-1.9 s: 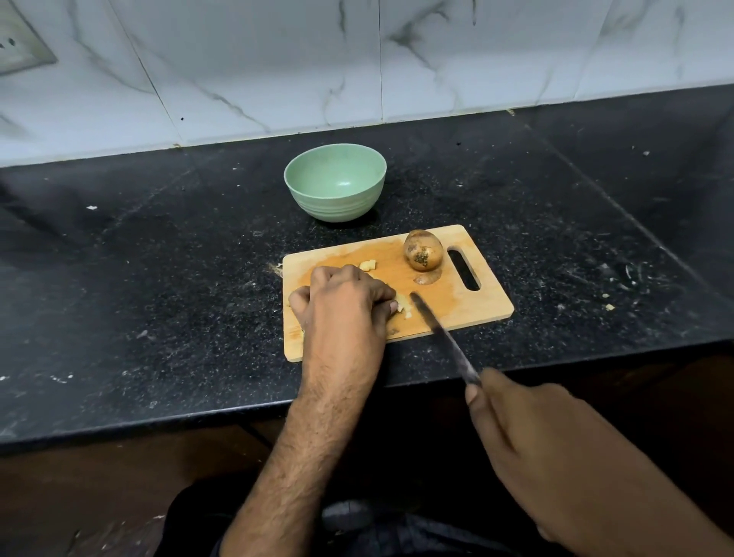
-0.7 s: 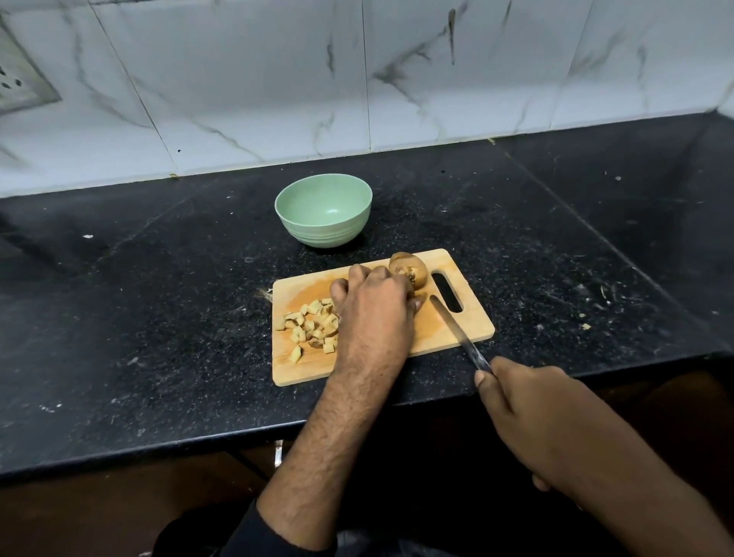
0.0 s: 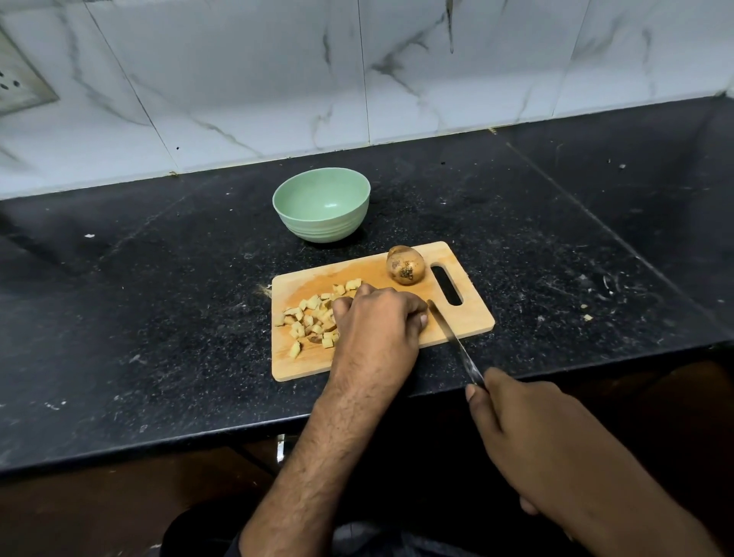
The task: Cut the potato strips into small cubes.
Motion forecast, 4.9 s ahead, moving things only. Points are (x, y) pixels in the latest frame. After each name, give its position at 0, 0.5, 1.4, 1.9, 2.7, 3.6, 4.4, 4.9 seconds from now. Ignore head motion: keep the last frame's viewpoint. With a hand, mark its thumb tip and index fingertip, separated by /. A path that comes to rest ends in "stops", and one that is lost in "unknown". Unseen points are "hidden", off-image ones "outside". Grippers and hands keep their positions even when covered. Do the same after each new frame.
kitchen knife: (461, 350) (445, 332) (433, 336) (462, 362) (485, 347) (441, 344) (463, 368) (431, 338)
left hand: (425, 305)/(430, 297) (419, 304)/(413, 293) (414, 303)/(413, 308) (415, 303)/(411, 302) (414, 299)/(396, 258) (411, 303)/(406, 299) (414, 306)/(405, 303) (403, 306)/(403, 304)
right hand: (465, 373)/(487, 407) (457, 352)/(475, 387) (451, 362)/(452, 369) (473, 391)/(494, 425) (497, 372)/(524, 408) (449, 364)/(470, 392) (475, 392)/(500, 423) (443, 355)/(463, 380)

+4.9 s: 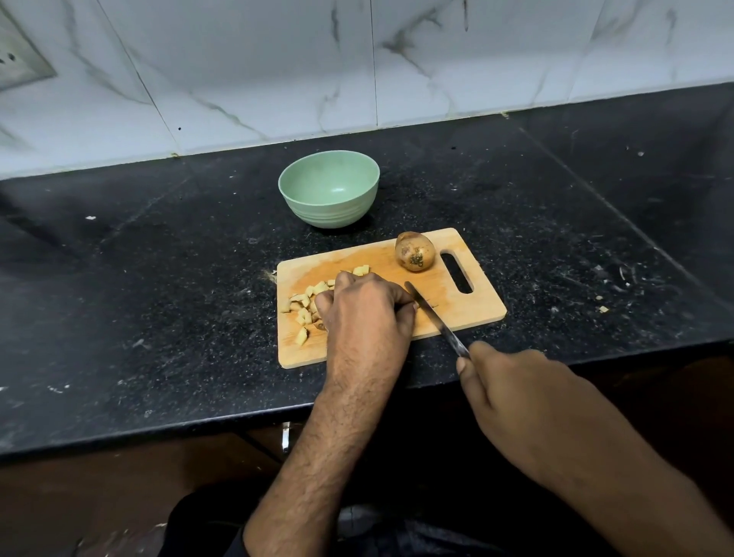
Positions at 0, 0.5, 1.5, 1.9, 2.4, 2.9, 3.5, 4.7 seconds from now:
kitchen knife: (444, 327) (456, 348) (440, 338) (478, 327) (395, 323) (381, 307) (382, 295) (389, 302)
pile of diced potato: (307, 309) (307, 309) (307, 309) (307, 309) (356, 301) (349, 297) (342, 301) (350, 303)
left hand: (413, 295)/(412, 292) (413, 296)/(410, 294) (404, 299)/(403, 298) (400, 291)/(403, 283) (373, 308)/(351, 284) (367, 303)/(347, 273) (379, 316)/(315, 256) (337, 272)/(333, 255)
right hand: (456, 345)/(476, 371) (468, 368)/(487, 393) (458, 360)/(469, 382) (492, 355)/(515, 395) (401, 339)/(416, 365) (382, 324)/(402, 336) (386, 312)/(401, 333) (406, 318)/(427, 350)

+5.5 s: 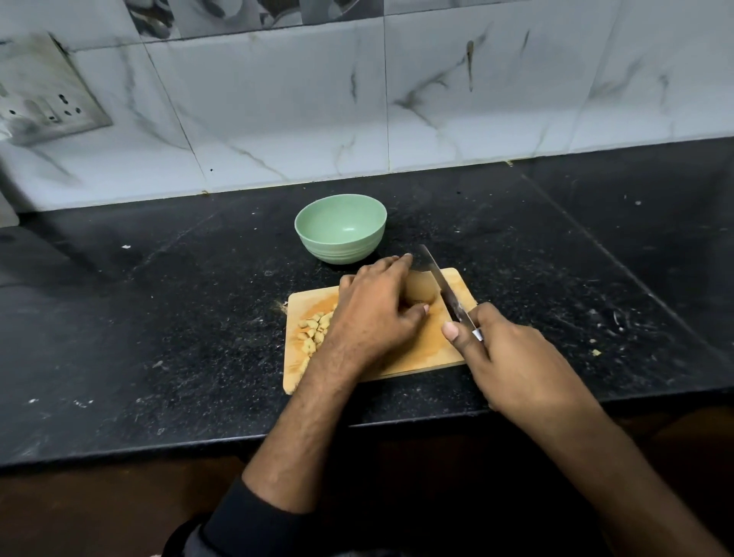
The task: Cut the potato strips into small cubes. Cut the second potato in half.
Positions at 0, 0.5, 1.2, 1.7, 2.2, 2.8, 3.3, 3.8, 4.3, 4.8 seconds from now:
kitchen knife: (452, 299) (433, 312) (439, 319) (437, 338) (449, 360) (443, 345) (459, 342) (437, 340) (427, 339) (440, 359)
brown-skinned potato: (419, 288) (412, 309) (415, 313) (412, 309) (408, 319) (395, 334) (420, 344) (409, 331) stops
left hand: (426, 302)/(406, 249) (431, 322)/(406, 299) (418, 311)/(411, 281) (413, 309)/(405, 282) (421, 328)/(408, 301) (415, 344)/(400, 314) (437, 352)/(430, 307) (430, 340)/(405, 306) (416, 328)/(403, 309) (414, 331)/(401, 309)
right hand: (446, 317)/(463, 327) (439, 335)/(450, 349) (441, 341)/(456, 369) (438, 355)/(450, 361) (458, 381)/(478, 411) (450, 363)/(466, 395) (469, 369)/(486, 404) (449, 363)/(478, 399) (434, 362)/(448, 375) (451, 385)/(470, 400)

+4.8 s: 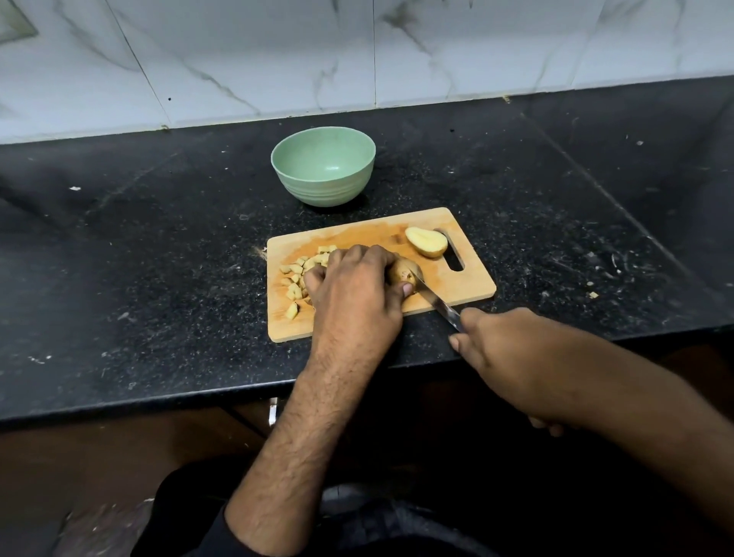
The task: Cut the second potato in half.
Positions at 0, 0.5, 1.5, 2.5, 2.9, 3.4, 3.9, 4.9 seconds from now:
kitchen knife: (437, 303) (465, 332) (420, 296) (424, 291) (425, 283) (434, 285) (430, 288) (418, 290)
brown-skinned potato: (403, 274) (403, 276) (385, 273) (397, 275) (398, 275) (399, 285) (393, 284) (392, 285)
left hand: (408, 276)/(393, 252) (407, 279)/(393, 246) (396, 279)/(377, 244) (413, 283)/(389, 246) (416, 281)/(389, 253) (415, 288)/(397, 243) (413, 290)/(387, 255) (409, 288)/(387, 269)
right hand: (448, 330)/(467, 345) (484, 368)/(516, 396) (427, 319)/(448, 344) (430, 311)/(454, 341) (430, 307)/(450, 333) (441, 311)/(461, 340) (438, 311)/(454, 339) (426, 315)/(447, 338)

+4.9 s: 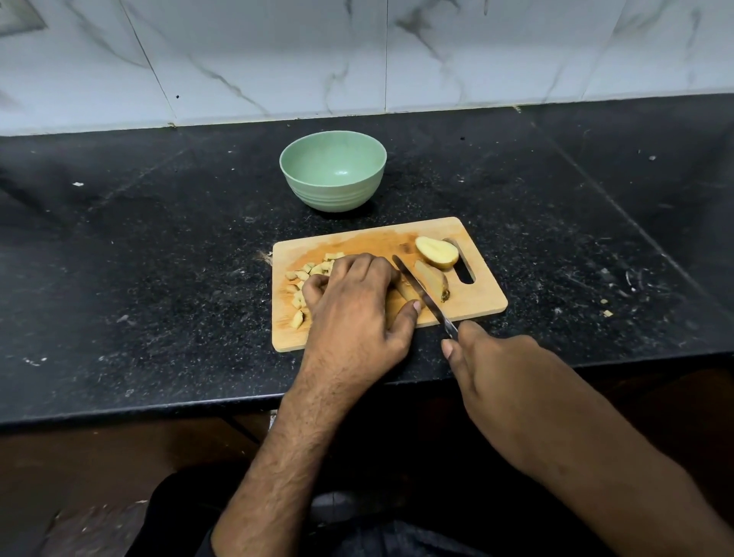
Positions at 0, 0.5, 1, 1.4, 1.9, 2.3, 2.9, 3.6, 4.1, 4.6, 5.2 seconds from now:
kitchen knife: (430, 303) (415, 290) (460, 342) (481, 307) (447, 302) (445, 300) (437, 301) (489, 321) (454, 305) (453, 301) (446, 299)
left hand: (419, 300)/(396, 279) (416, 299)/(396, 276) (419, 298)/(396, 272) (424, 297)/(402, 273) (426, 295)/(402, 276) (428, 295)/(406, 276) (428, 298)/(403, 278) (432, 297)/(404, 271) (431, 292)/(411, 266) stops
right hand: (438, 330)/(459, 355) (421, 316)/(432, 323) (478, 376)/(507, 410) (501, 342)/(519, 383) (462, 325)/(478, 363) (453, 323)/(473, 351) (442, 320)/(452, 323) (504, 355)/(530, 394) (469, 329)/(487, 364) (468, 321)/(485, 350) (451, 319)/(471, 340)

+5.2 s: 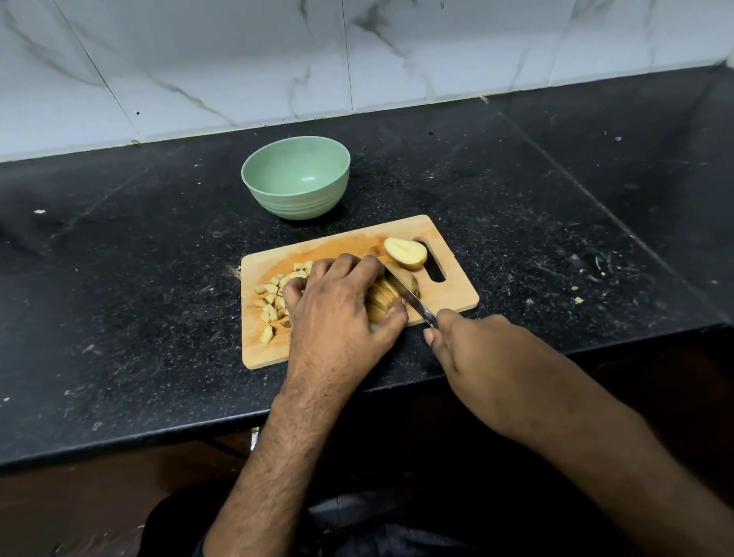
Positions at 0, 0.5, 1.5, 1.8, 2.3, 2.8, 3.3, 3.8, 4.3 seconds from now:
kitchen knife: (414, 301) (432, 324) (440, 331) (440, 321) (388, 237) (365, 222) (356, 214) (348, 227) (415, 212)
brown-skinned potato: (381, 297) (380, 297) (382, 299) (386, 292) (379, 292) (371, 277) (359, 282) (354, 287) (365, 287)
thin potato slice: (406, 280) (406, 280) (406, 280) (406, 280) (406, 280) (379, 264) (365, 258) (358, 256) (358, 256)
left hand: (402, 296)/(380, 272) (400, 293)/(376, 275) (396, 298)/(379, 263) (399, 294)/(383, 257) (394, 289)/(369, 252) (379, 278)/(355, 239) (374, 281)/(344, 244) (369, 289)/(348, 260) (368, 278)/(361, 256)
right hand: (420, 321)/(441, 341) (445, 351)/(467, 375) (454, 353)/(484, 389) (455, 352)/(489, 389) (405, 289)/(416, 283) (388, 265)/(394, 260) (373, 264)/(387, 259) (367, 272)/(381, 264) (415, 260)/(432, 250)

